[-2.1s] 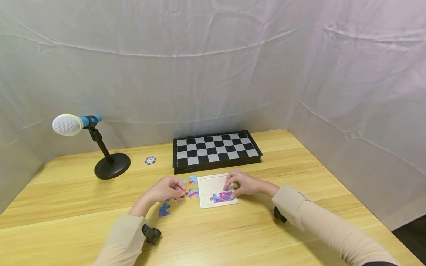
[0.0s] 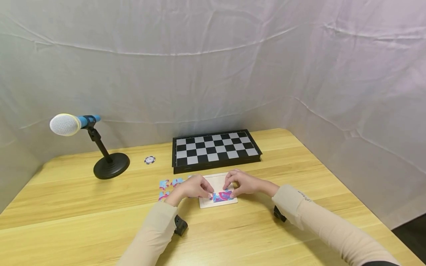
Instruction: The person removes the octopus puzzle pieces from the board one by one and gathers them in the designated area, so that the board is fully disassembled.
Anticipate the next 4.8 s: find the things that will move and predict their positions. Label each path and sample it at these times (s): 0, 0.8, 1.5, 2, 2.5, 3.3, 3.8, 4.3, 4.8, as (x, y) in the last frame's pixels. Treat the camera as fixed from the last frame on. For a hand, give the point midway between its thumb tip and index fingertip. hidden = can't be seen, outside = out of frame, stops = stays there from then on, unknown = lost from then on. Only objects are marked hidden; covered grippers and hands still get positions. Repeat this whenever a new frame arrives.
blue and purple edge puzzle piece: (218, 197) (217, 197) (217, 197) (217, 197) (214, 197) (198, 197) (187, 201) (180, 205) (180, 208)
left hand: (213, 194) (213, 196) (214, 195) (214, 194) (211, 194) (194, 195) (184, 197) (178, 201) (175, 203)

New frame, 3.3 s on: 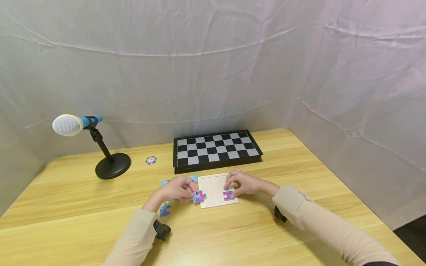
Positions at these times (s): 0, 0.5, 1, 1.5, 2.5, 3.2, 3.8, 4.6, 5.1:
blue and purple edge puzzle piece: (198, 197) (187, 201) (180, 205) stops
left hand: (195, 194) (185, 197) (178, 200) (176, 202) (185, 198) (191, 197) (200, 195) (214, 191) (221, 190)

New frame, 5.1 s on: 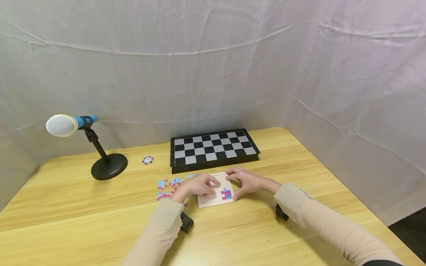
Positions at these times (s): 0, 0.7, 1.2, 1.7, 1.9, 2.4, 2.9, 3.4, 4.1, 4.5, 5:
pink and purple corner puzzle piece: (226, 194) (226, 194) (226, 194) (226, 194) (226, 194) (226, 193) (224, 194) (215, 195) (200, 196) (192, 198) (193, 201)
left hand: (219, 190) (224, 191) (225, 190) (225, 189) (225, 189) (224, 189) (222, 189) (215, 189) (199, 190) (191, 192) (192, 196)

